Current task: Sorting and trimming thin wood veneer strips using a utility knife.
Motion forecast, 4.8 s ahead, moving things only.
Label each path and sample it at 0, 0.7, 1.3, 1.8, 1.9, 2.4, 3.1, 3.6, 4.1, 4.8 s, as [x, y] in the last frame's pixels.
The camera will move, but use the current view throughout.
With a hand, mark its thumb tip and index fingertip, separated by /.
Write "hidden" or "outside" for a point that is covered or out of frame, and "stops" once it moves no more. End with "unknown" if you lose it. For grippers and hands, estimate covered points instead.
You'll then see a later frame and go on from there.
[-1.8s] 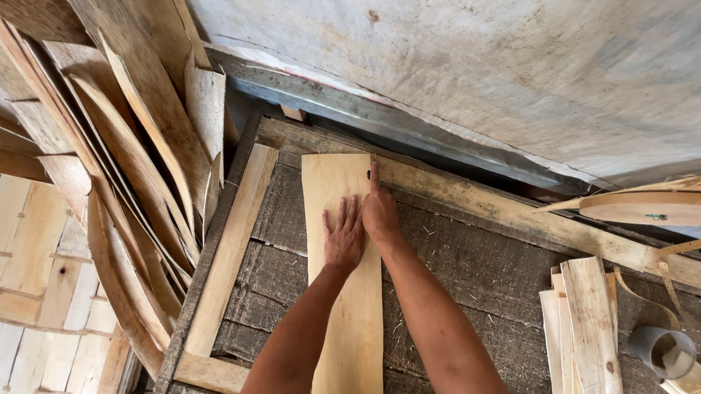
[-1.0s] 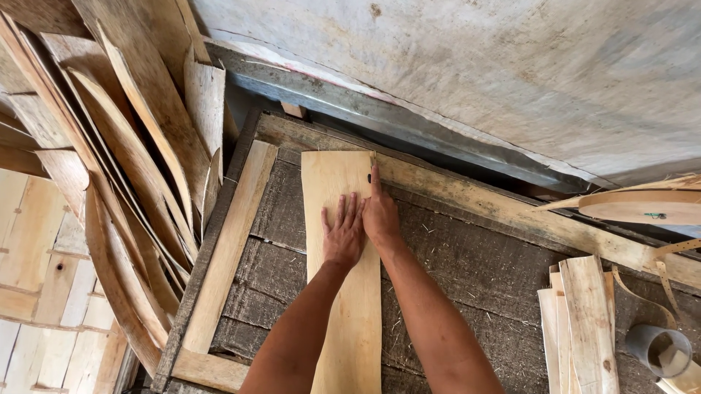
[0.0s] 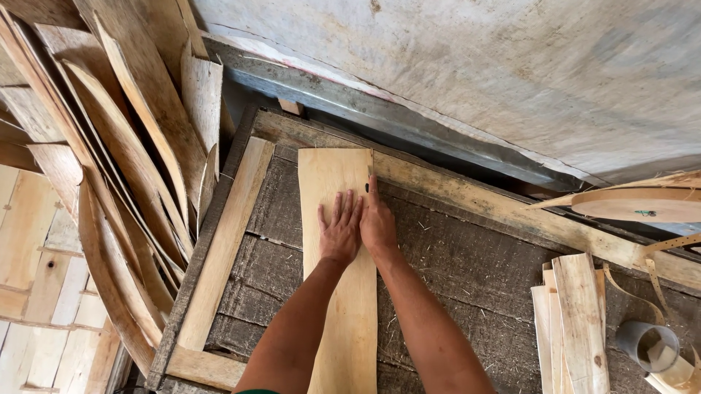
red utility knife: [369, 187] [369, 196] [369, 205] [370, 217] [371, 217] [372, 223] [373, 233] [374, 245] [374, 256] [374, 273]
right hand: [366, 206]/[378, 175] [366, 214]/[376, 184] [366, 226]/[376, 194] [369, 237]/[379, 205] [368, 238]/[380, 207] [370, 244]/[379, 211] [370, 253]/[380, 221] [372, 265]/[381, 234] [373, 276]/[381, 245] [372, 293]/[382, 263]

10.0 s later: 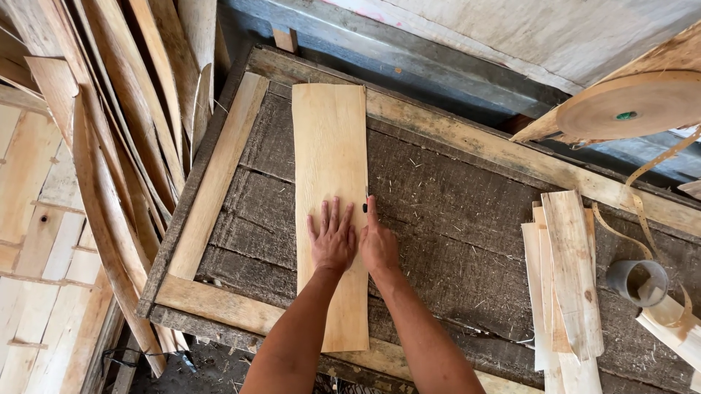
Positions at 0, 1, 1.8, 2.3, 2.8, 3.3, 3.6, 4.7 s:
red utility knife: [367, 208] [367, 225] [367, 243] [368, 253] [370, 266] [369, 278] [370, 287] [377, 311]
left hand: [351, 228]/[350, 203] [352, 227]/[350, 203] [353, 227]/[351, 203] [353, 228]/[350, 203] [356, 228]/[351, 204] [366, 233]/[352, 204] [367, 233]/[352, 204] [359, 227]/[353, 203]
right hand: [364, 227]/[376, 197] [367, 245]/[377, 214] [367, 262]/[378, 231] [368, 274]/[377, 242] [369, 286]/[378, 255] [370, 300]/[378, 268] [369, 307]/[380, 275] [377, 323]/[385, 296]

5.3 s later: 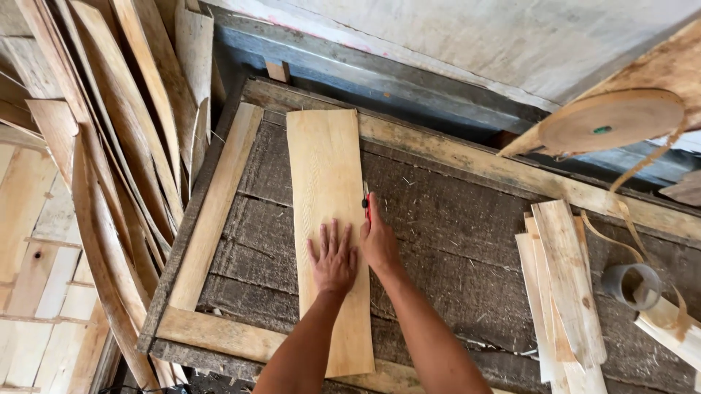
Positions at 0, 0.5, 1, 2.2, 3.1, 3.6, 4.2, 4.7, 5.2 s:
red utility knife: [366, 206] [358, 157] [356, 158] [363, 218] [366, 276] [369, 295] [369, 299] [369, 316] [378, 336]
left hand: [354, 248]/[348, 224] [353, 247]/[348, 223] [353, 246]/[347, 222] [352, 250]/[347, 226] [352, 252]/[348, 228] [354, 254]/[349, 230] [368, 262]/[349, 229] stops
right hand: [365, 223]/[377, 196] [356, 169]/[365, 141] [357, 174]/[364, 147] [363, 236]/[372, 206] [367, 296]/[374, 263] [368, 315]/[377, 284] [371, 319]/[379, 288] [371, 336]/[381, 304] [377, 351]/[385, 318]

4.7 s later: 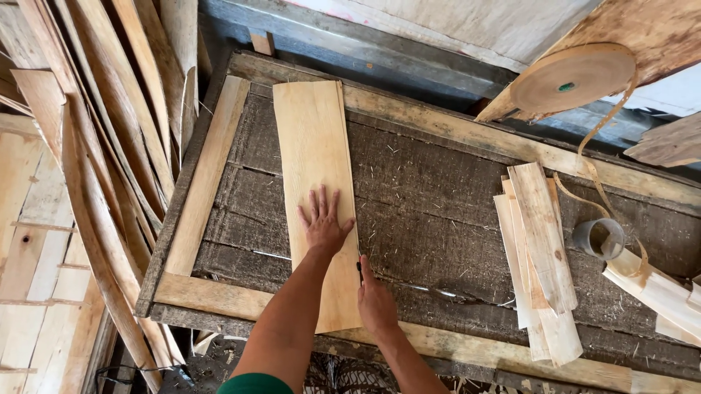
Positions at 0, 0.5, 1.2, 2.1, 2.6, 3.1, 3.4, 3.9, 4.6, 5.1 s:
wide pale veneer sheet: [319, 199] [319, 199] [319, 199] [319, 199] [317, 209] [323, 203] [340, 209] [342, 195] [348, 205] [354, 187]
red utility knife: [359, 267] [367, 285] [361, 185] [373, 213] [345, 320] [387, 278] [439, 285] [449, 288] [467, 273] [487, 230]
thin veneer sliver: [353, 197] [353, 197] [353, 197] [351, 184] [236, 299] hidden hidden hidden hidden hidden
left hand: [356, 219]/[337, 190] [355, 217]/[337, 188] [346, 208]/[335, 184] [326, 212]/[329, 190] [274, 232]/[275, 234] [309, 255]/[299, 251] [336, 259]/[332, 255] [351, 251]/[349, 251] [371, 260]/[371, 254] [362, 253]/[348, 229]
right hand: [361, 286]/[369, 256] [368, 299]/[374, 269] [352, 195]/[362, 194] [365, 222]/[370, 221] [352, 335]/[353, 331] [377, 288]/[383, 286] [421, 286]/[424, 297] [429, 288]/[437, 287] [451, 266]/[459, 269] [466, 229]/[476, 225]

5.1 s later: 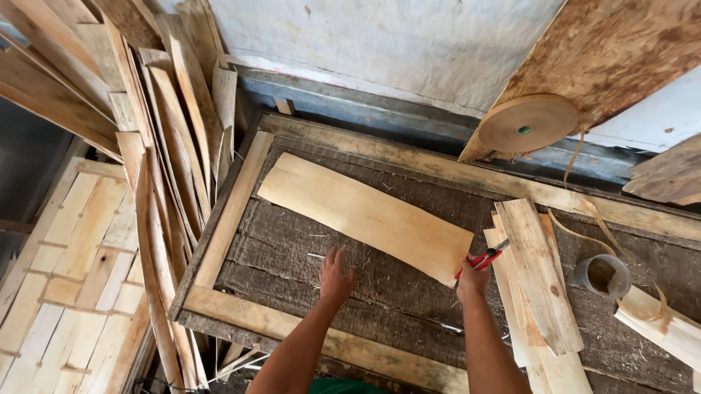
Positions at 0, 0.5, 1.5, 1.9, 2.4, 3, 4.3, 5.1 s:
wide pale veneer sheet: [365, 217] [372, 198] [369, 182] [369, 179] [367, 177] stops
red utility knife: [484, 259] [494, 229] [486, 211] [491, 203] [489, 199] stops
left hand: [353, 268]/[343, 245] [357, 227]/[341, 203] [368, 208]/[350, 182] stops
right hand: [463, 258]/[473, 254] [474, 227]/[484, 225] [469, 210]/[478, 208] [468, 206]/[478, 202] [467, 205]/[476, 199] [469, 206]/[474, 201] stops

